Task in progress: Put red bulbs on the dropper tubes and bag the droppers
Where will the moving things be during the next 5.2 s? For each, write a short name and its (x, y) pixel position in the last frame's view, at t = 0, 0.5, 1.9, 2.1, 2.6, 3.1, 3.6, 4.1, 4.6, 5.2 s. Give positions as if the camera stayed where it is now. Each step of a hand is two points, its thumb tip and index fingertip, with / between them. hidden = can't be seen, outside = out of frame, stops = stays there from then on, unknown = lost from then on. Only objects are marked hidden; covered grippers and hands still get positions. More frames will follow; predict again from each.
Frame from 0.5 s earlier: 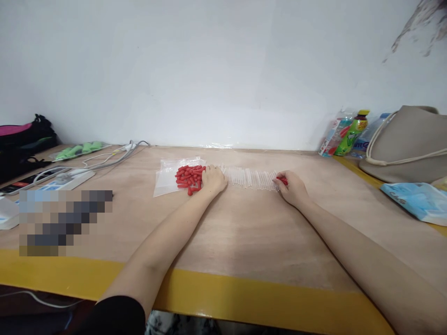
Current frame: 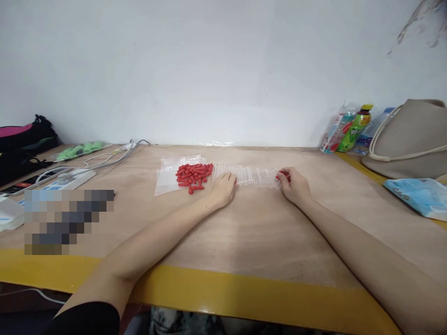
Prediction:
red rubber bulb: (281, 175) (264, 186) (259, 192) (259, 194) (260, 190) (261, 191) (260, 193) (258, 197) (259, 195) (262, 193)
clear glass dropper tube: (237, 183) (244, 194) (245, 193) (246, 195) (245, 191) (246, 190) (246, 193) stops
left hand: (237, 183)/(236, 184) (243, 195)/(240, 193) (243, 194)/(245, 196) (243, 195)/(245, 197) (242, 192)/(244, 193) (242, 191)/(245, 192) (244, 195)/(246, 196) stops
right hand: (279, 175)/(279, 173) (263, 188)/(258, 186) (255, 196)/(255, 197) (255, 197)/(254, 198) (255, 193)/(255, 194) (253, 194)/(256, 196) (255, 196)/(254, 197) (252, 200)/(253, 202) (252, 199)/(253, 198) (255, 198)/(255, 197)

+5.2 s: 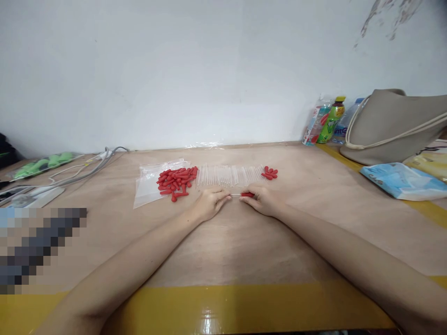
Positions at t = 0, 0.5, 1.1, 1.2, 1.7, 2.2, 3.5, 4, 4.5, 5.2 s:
red rubber bulb: (247, 195) (246, 191) (284, 153) (283, 156) (274, 165) stops
clear glass dropper tube: (234, 195) (232, 194) (282, 165) (282, 168) (281, 175) stops
red rubber bulb: hidden hidden hidden hidden hidden hidden (265, 175) (248, 183) (245, 188) (244, 193)
clear glass dropper tube: hidden hidden hidden hidden hidden hidden (229, 176) (232, 188) (233, 189) (232, 193)
left hand: (231, 198)/(233, 197) (231, 196)/(234, 194) (229, 197)/(231, 190) (229, 197)/(231, 192) (228, 197)/(230, 194) (226, 181)/(225, 182) (229, 181)/(229, 182) (226, 190)/(229, 190) (226, 191)/(230, 190) (224, 194)/(231, 195)
right hand: (242, 198)/(242, 198) (240, 196)/(239, 193) (278, 156)/(278, 153) (279, 160)/(279, 156) (278, 163)/(278, 164) (267, 173)/(268, 174) (267, 167)/(266, 165) (245, 186)/(240, 180) (243, 191)/(238, 189) (242, 196)/(239, 196)

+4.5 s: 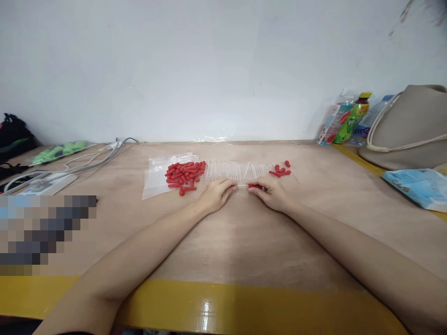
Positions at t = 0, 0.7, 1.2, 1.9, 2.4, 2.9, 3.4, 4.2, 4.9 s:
red rubber bulb: (254, 186) (253, 190) (253, 186) (251, 193) (250, 191) (258, 176) (299, 153) hidden hidden
clear glass dropper tube: (241, 186) (240, 190) (241, 187) (241, 192) (241, 190) (241, 184) (298, 176) hidden hidden
left hand: (235, 188)/(238, 186) (232, 191)/(239, 192) (236, 189)/(238, 184) (239, 194)/(241, 191) (241, 193)/(242, 190) (240, 191)/(239, 174) (236, 190)/(236, 172) (237, 179)/(235, 175) (248, 167)/(243, 168)
right hand: (252, 189)/(246, 186) (251, 193)/(247, 193) (253, 189)/(251, 187) (249, 195)/(247, 194) (248, 194)/(243, 191) (255, 178)/(258, 172) (292, 158)/(296, 155) (283, 174)/(285, 172) (284, 172)/(284, 172)

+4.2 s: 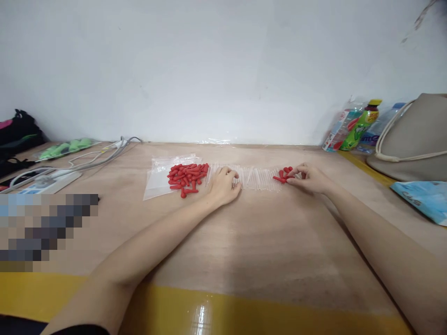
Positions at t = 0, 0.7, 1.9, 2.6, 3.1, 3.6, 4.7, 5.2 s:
red rubber bulb: hidden (290, 174) (252, 191) (256, 193) (255, 197) (254, 198) (258, 193) (257, 194)
clear glass dropper tube: hidden hidden (237, 190) (243, 192) stops
left hand: (240, 183)/(237, 179) (251, 171)/(246, 171) (230, 191)/(234, 192) (234, 193)/(244, 193) (235, 196)/(244, 197) (240, 197)/(244, 198) (242, 196)/(243, 195) (242, 196)/(244, 194)
right hand: (287, 179)/(288, 177) (287, 178)/(288, 178) (253, 194)/(251, 191) (253, 195)/(249, 194) (253, 199)/(248, 198) (251, 202)/(250, 200) (253, 197)/(249, 187) (253, 198)/(251, 198)

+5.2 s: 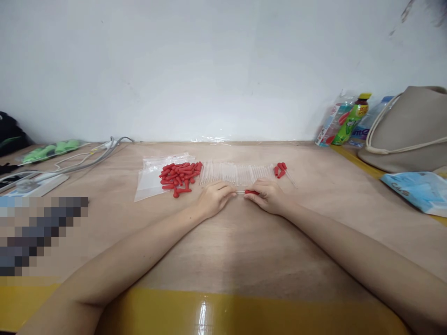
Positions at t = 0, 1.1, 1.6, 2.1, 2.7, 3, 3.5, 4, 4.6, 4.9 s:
red rubber bulb: (251, 192) (259, 170) (292, 153) (288, 159) hidden hidden hidden hidden hidden hidden
clear glass dropper tube: (237, 192) (243, 177) (292, 169) (288, 173) hidden hidden hidden hidden hidden hidden
red rubber bulb: hidden (272, 196) (272, 196) (272, 196) (269, 195) (267, 194) (262, 184) (254, 190) stops
clear glass dropper tube: hidden hidden hidden hidden hidden hidden (246, 174) (240, 189) stops
left hand: (236, 194)/(238, 192) (237, 190)/(236, 174) (236, 191)/(239, 182) (236, 192)/(238, 185) (253, 172)/(244, 172) (255, 173)/(246, 171) (242, 177)/(239, 177) (231, 191)/(236, 188) (228, 192)/(237, 189) (227, 193)/(239, 191)
right hand: (246, 195)/(245, 196) (252, 173)/(254, 168) (285, 155)/(289, 156) (281, 160)/(285, 163) (265, 199)/(275, 198) (264, 199)/(273, 198) (258, 188)/(262, 186) (253, 195)/(248, 192) (248, 194)/(245, 194) (250, 195)/(244, 196)

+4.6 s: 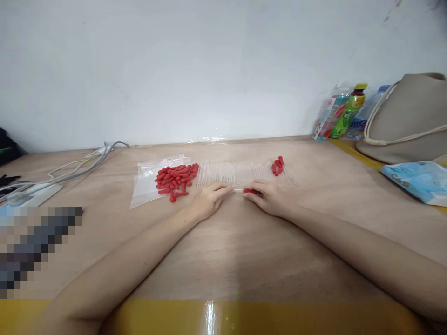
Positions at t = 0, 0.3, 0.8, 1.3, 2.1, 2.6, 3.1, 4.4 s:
red rubber bulb: (249, 191) (249, 193) (249, 197) (250, 190) (253, 182) (284, 145) (288, 158) hidden
clear glass dropper tube: (236, 190) (237, 193) (237, 196) (236, 192) (238, 188) (285, 161) (288, 171) hidden
left hand: (226, 193)/(235, 190) (225, 194)/(237, 192) (226, 196)/(238, 194) (230, 196)/(232, 192) (234, 195)/(237, 188) (233, 196)/(235, 191) (233, 196)/(235, 194) (236, 174)/(231, 172)
right hand: (246, 195)/(243, 194) (248, 196)/(242, 197) (245, 201)/(245, 202) (246, 193)/(244, 193) (245, 187)/(245, 179) (278, 149)/(281, 148) (281, 157)/(285, 160) (275, 173)/(276, 173)

